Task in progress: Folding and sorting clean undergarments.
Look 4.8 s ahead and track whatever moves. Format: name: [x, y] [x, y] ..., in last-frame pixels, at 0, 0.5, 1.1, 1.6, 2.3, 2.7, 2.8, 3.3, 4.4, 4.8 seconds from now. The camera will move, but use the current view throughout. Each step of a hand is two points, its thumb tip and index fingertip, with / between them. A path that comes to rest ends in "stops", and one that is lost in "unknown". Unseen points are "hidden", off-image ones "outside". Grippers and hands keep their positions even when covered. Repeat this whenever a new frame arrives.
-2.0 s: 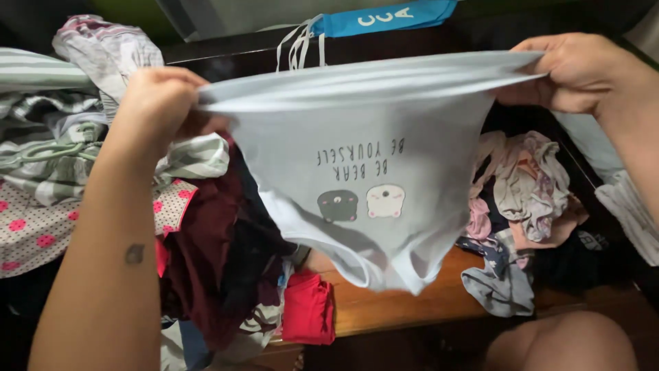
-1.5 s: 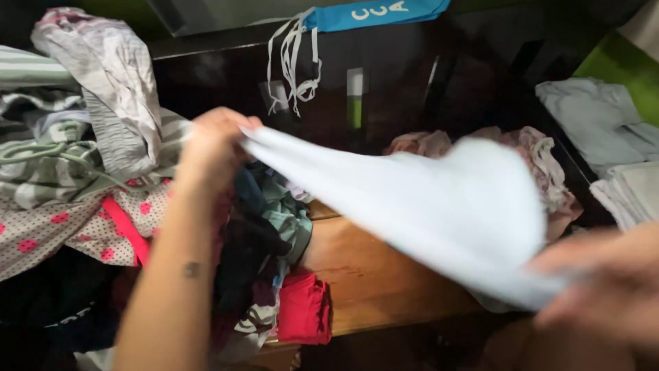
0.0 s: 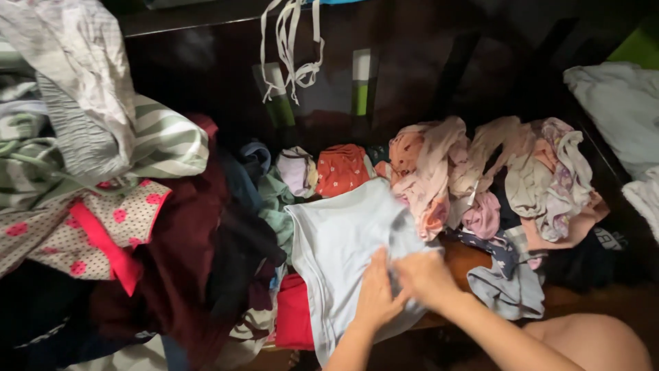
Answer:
light blue bear-print tank top: [355, 258] [351, 258] [353, 257] [358, 258] [359, 257] [362, 263] [379, 265] [379, 266] [375, 270] [372, 265]
pink tank top: hidden [407, 202] [448, 137] [464, 143] stops
bunch of peach patterned clothes: [438, 170] [431, 150] [476, 103] [494, 122] stops
navy floral underwear: [489, 247] [489, 247] [489, 247] [473, 241] [448, 230] [460, 209] stops
left hand: [408, 289]/[382, 251] [386, 280]/[374, 270] [389, 285]/[376, 269] [393, 286]/[379, 271] [391, 283]/[385, 266] [412, 312]/[399, 273] [376, 327]/[371, 300] [351, 347]/[363, 332] [342, 368]/[346, 357] [345, 360]/[345, 355]
right hand: [406, 270]/[405, 265] [397, 232]/[404, 193] [502, 119]/[511, 116] [445, 220]/[425, 182] [438, 212]/[428, 190] [437, 278]/[422, 252] [458, 260]/[445, 243] [461, 257]/[459, 251] [473, 218]/[467, 215] [457, 249]/[453, 241]

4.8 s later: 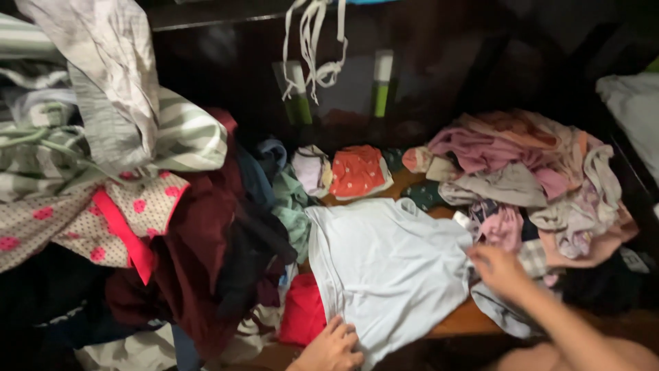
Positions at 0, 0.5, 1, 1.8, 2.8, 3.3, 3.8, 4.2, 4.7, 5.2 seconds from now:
light blue bear-print tank top: [386, 270] [394, 249] [388, 178] [393, 257] [401, 271] [400, 266] [402, 263] [402, 262] [394, 265] [390, 264]
left hand: [354, 364]/[355, 358] [296, 264]/[303, 254] [256, 162]/[266, 166] [304, 269]/[312, 272] [345, 268]/[343, 254] [355, 253]/[340, 227] [354, 252]/[339, 226] [343, 238]/[339, 220] [324, 219]/[324, 211] [321, 216]/[320, 209]
right hand: [475, 260]/[471, 251] [515, 225]/[511, 223] [546, 181]/[536, 156] [495, 264]/[495, 265] [472, 240]/[466, 234] [450, 239]/[455, 236] [464, 246]/[462, 244] [470, 235]/[480, 227] [475, 235]/[476, 223] [416, 271]/[416, 266]

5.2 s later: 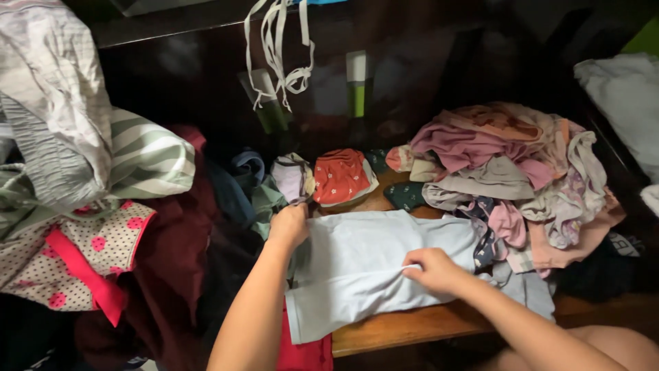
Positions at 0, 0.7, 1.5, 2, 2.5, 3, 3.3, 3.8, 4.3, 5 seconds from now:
light blue bear-print tank top: [379, 268] [386, 268] [395, 276] [385, 285] [375, 274] [369, 276] [369, 270] [383, 257] [374, 272] [383, 262]
left hand: [305, 223]/[303, 216] [312, 277]/[315, 266] [302, 276]/[310, 267] [316, 275]/[288, 272] [294, 251]/[285, 256] [361, 276]/[343, 260] [356, 292]/[347, 277] [349, 287]/[344, 265] [326, 289]/[314, 267] [327, 260]/[321, 264]
right hand: [406, 273]/[405, 268] [462, 281]/[463, 272] [476, 231]/[472, 229] [411, 269]/[406, 246] [374, 282]/[376, 250] [379, 271]/[376, 261] [359, 276]/[367, 265] [375, 244]/[378, 225] [358, 275]/[359, 267] [368, 274]/[370, 263]

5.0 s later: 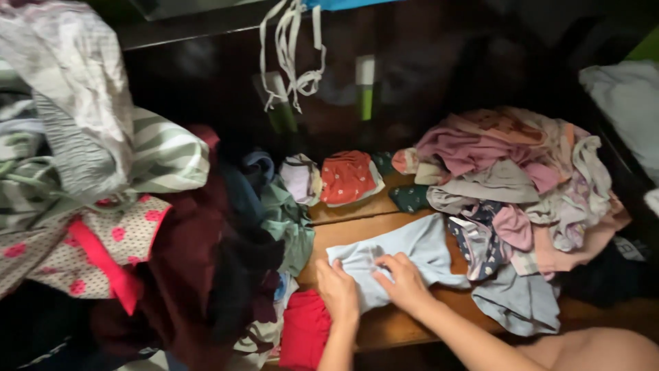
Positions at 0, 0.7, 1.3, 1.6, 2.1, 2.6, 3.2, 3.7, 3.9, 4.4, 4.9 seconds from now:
light blue bear-print tank top: [391, 264] [399, 269] [394, 255] [397, 248] [403, 251] [452, 315] stops
white underwear: [489, 185] [489, 185] [489, 185] [489, 185] [489, 185] [484, 180] [394, 181] [387, 183] [379, 166] [403, 167] [357, 262]
left hand: [337, 261]/[330, 264] [399, 274]/[395, 257] [417, 281]/[402, 248] [414, 281]/[403, 245] [425, 277]/[400, 240] [452, 156]/[449, 136] [293, 174]/[291, 171] [292, 185]/[286, 189] [280, 175]/[287, 172] [322, 245]/[339, 245] [282, 277]/[274, 264]
right hand: [376, 276]/[378, 265] [409, 257]/[406, 254] [412, 257]/[418, 243] [401, 274]/[399, 246] [521, 194]/[519, 180] [501, 148]/[490, 136] [476, 158]/[468, 152] [480, 142]/[471, 135] [485, 129]/[472, 124] [514, 90]/[492, 100] [453, 269]/[454, 262]

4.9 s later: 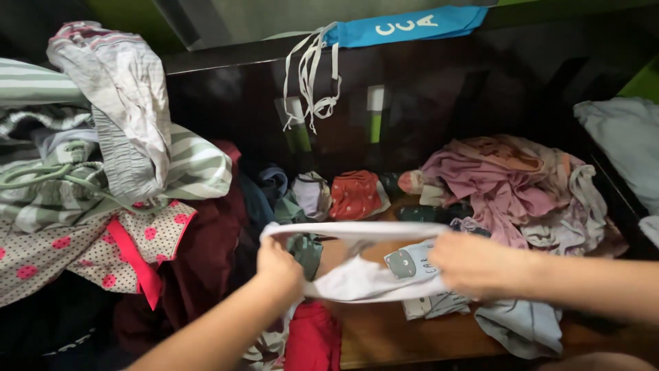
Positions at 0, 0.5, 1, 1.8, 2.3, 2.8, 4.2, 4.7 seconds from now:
white underwear: [360, 268] [353, 263] [390, 222] [414, 260] [409, 216] [368, 184] [365, 180] [355, 191]
pink tank top: [492, 191] [492, 191] [492, 191] [492, 191] [492, 191] [492, 191] [492, 191] [483, 146]
left hand: [290, 279]/[282, 267] [269, 259]/[267, 255] [326, 253]/[312, 240] [356, 354]/[379, 340] [364, 243]/[381, 225] [380, 176]/[374, 182] [373, 215]/[379, 193] [369, 211]/[369, 188]
right hand: [450, 276]/[452, 270] [444, 286]/[442, 279] [479, 190]/[462, 178] [462, 194]/[459, 186] [439, 181]/[438, 176] [371, 218]/[361, 201] [379, 187]/[367, 190] [455, 184]/[455, 168]

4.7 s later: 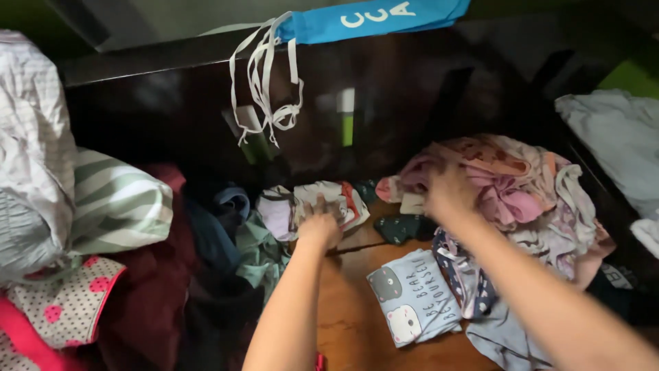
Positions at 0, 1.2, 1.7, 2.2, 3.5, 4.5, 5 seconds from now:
white underwear: [321, 202] hidden [314, 222] stops
pink tank top: [484, 189] hidden hidden outside [396, 339] hidden hidden
left hand: [338, 227]/[337, 201] [318, 178]/[329, 179] unknown
right hand: [430, 191]/[428, 173] [461, 213]/[454, 193] [425, 230]/[409, 220] [518, 154]/[507, 120] outside/[420, 354] [599, 203]/[595, 210] [568, 157]/[557, 122]

